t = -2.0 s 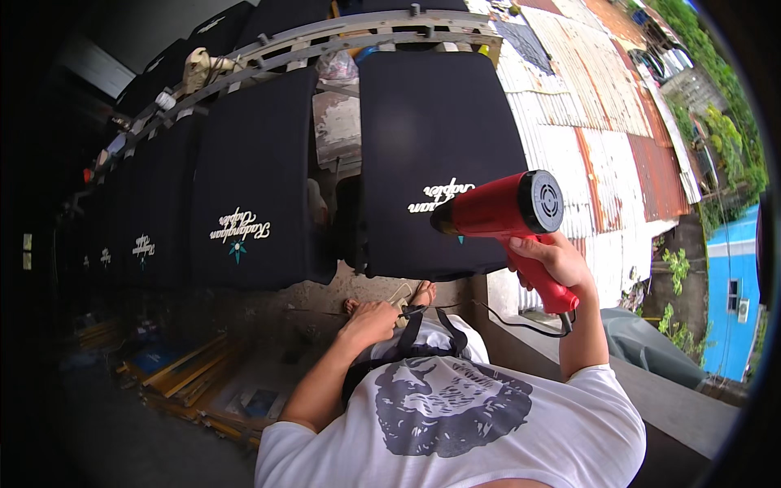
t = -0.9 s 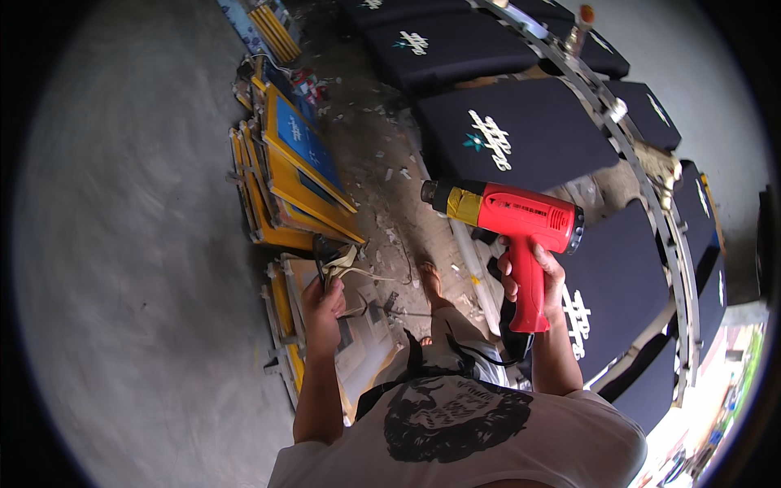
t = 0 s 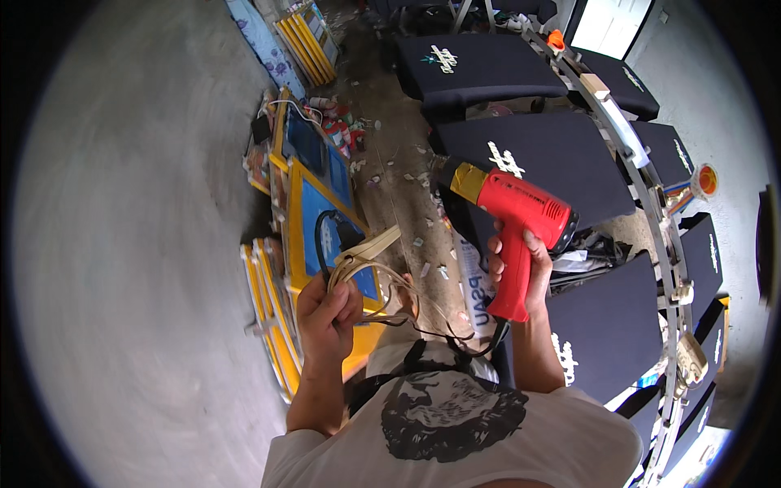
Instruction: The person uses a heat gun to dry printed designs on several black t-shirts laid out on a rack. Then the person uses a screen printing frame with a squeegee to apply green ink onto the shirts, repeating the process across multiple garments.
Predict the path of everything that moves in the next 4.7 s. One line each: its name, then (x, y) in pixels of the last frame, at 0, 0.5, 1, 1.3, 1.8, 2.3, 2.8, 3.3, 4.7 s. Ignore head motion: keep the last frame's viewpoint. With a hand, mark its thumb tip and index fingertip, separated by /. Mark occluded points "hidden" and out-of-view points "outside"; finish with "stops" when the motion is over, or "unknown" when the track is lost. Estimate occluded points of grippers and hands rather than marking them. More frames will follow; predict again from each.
red heat gun: (519, 207) (430, 46) outside outside outside outside outside outside (663, 49)
beige extension socket with cord: (372, 245) (318, 47) outside outside outside outside outside outside (682, 48)
left hand: (338, 283)/(346, 290) (291, 65)/(297, 74) outside outside outside outside outside outside (676, 45)/(675, 45)
right hand: (530, 232)/(500, 225) (438, 51)/(420, 58) outside/(404, 2) outside outside outside outside outside (659, 44)/(661, 50)

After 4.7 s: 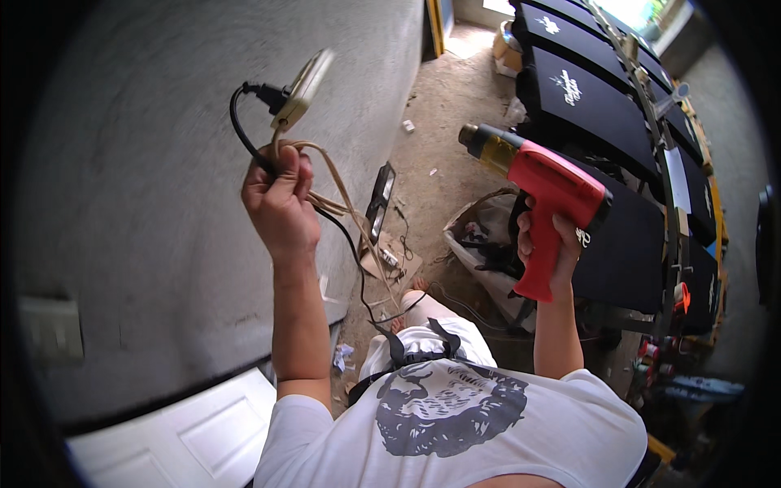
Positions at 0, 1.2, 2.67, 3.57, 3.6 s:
red heat gun: (549, 185) (561, 228) (572, 349) (537, 75) (537, 68)
beige extension socket with cord: (304, 89) (454, 203) (464, 264) (418, 80) (421, 77)
left hand: (289, 146)/(296, 153) (426, 189)/(425, 188) (443, 254)/(440, 257) (404, 79)/(402, 84) (407, 75)/(405, 80)
right hand: (559, 215)/(531, 200) (547, 250)/(534, 235) (555, 381)/(546, 349) (539, 87)/(524, 85) (538, 79)/(523, 77)

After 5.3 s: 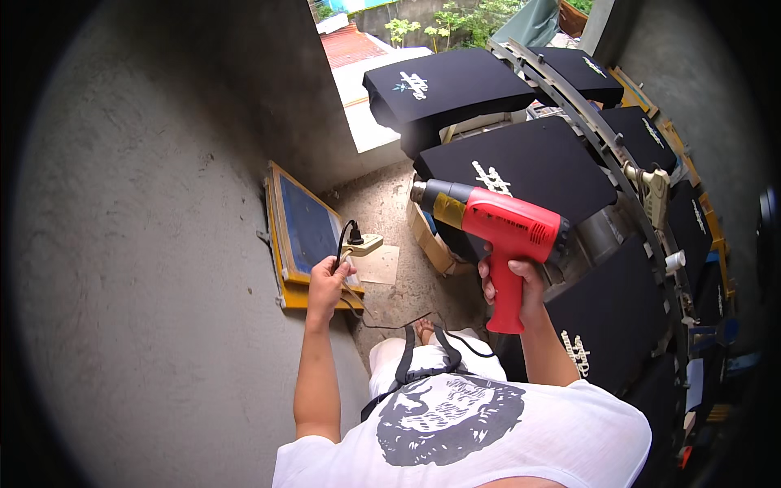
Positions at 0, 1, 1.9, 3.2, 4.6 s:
red heat gun: (503, 226) (418, 65) (430, 40) (414, 45) (406, 47)
beige extension socket with cord: (362, 244) (346, 114) (368, 103) stops
left hand: (350, 264)/(354, 269) (328, 118)/(326, 118) (358, 96)/(365, 95) stops
right hand: (515, 265)/(488, 250) (409, 74)/(412, 78) (423, 41)/(422, 51) (402, 46)/(403, 56) (397, 46)/(401, 56)

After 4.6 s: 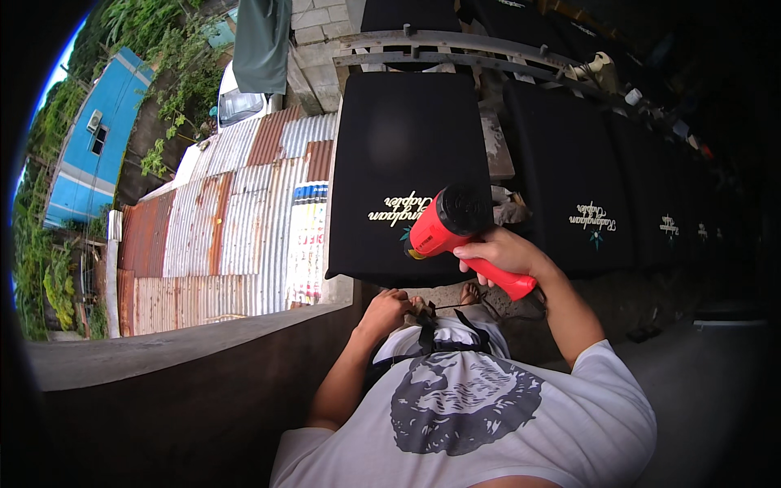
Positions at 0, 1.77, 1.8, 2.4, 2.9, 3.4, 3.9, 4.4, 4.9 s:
red heat gun: (449, 228) (501, 237) (511, 240) (653, 241) (652, 228) (649, 219) (648, 230) (652, 222) (705, 243)
beige extension socket with cord: (419, 310) (451, 314) (456, 314) (577, 303) (583, 294) (582, 291) (583, 292) (597, 291) (644, 293)
left hand: (402, 314)/(410, 309) (435, 313)/(441, 307) (443, 312)/(447, 307) (563, 306)/(561, 301) (573, 294)/(573, 290) (574, 286)/(574, 283) (576, 291)/(577, 284) (587, 288)/(589, 287) (639, 292)/(636, 288)
right hand: (457, 249)/(453, 247) (516, 258)/(505, 260) (528, 262)/(517, 265) (658, 253)/(648, 256) (656, 245)/(645, 249) (654, 237)/(643, 241) (657, 243)/(645, 246) (658, 240)/(645, 244) (705, 251)/(698, 253)

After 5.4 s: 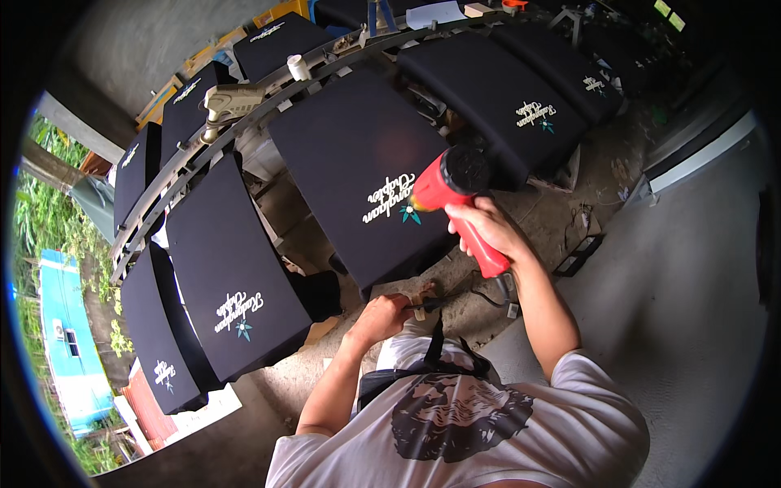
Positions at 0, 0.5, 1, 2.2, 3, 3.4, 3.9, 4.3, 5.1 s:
red heat gun: (449, 187) (452, 169) (442, 169) (584, 85) (597, 96) (593, 88) (593, 89) (594, 80) (635, 70)
beige extension socket with cord: (426, 306) (455, 280) (476, 263) (555, 201) (599, 178) (593, 165) (591, 164) (604, 152) (627, 137)
left hand: (410, 314)/(405, 310) (440, 282)/(437, 280) (462, 276)/(462, 269) (548, 211)/(541, 209) (597, 186)/(589, 185) (591, 175)/(585, 175) (588, 169)/(586, 165) (601, 158)/(597, 155) (624, 139)/(620, 138)
right hand: (451, 208)/(452, 217) (463, 187)/(462, 199) (457, 178)/(457, 191) (592, 95)/(588, 105) (606, 102)/(601, 111) (602, 98)/(594, 106) (604, 94)/(600, 104) (608, 87)/(603, 97) (641, 76)/(637, 82)

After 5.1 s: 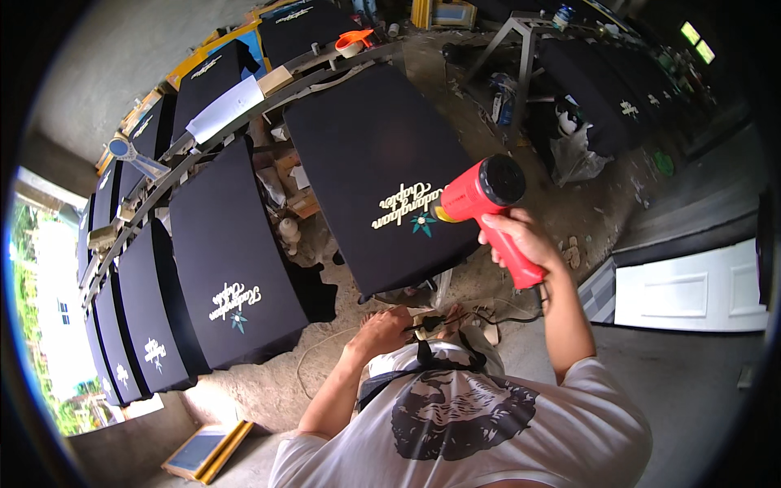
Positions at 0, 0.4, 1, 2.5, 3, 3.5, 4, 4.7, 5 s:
red heat gun: (482, 198) (490, 197) (478, 187) (657, 141) (679, 120) (666, 99) stops
beige extension socket with cord: (430, 325) (485, 315) (462, 302) (599, 202) (640, 165) (652, 144) (655, 143) (669, 147) (662, 146)
left hand: (407, 334)/(407, 326) (465, 329)/(463, 320) (442, 311)/(447, 296) (594, 201)/(586, 197) (636, 164)/(630, 161) (649, 144)/(646, 142) (652, 142)/(650, 141) (668, 150)/(665, 148) (661, 148)/(657, 143)
right hand: (485, 220)/(480, 228) (499, 222)/(492, 230) (486, 212)/(482, 221) (662, 148)/(653, 153) (681, 123)/(674, 128) (667, 101)/(661, 107) stops

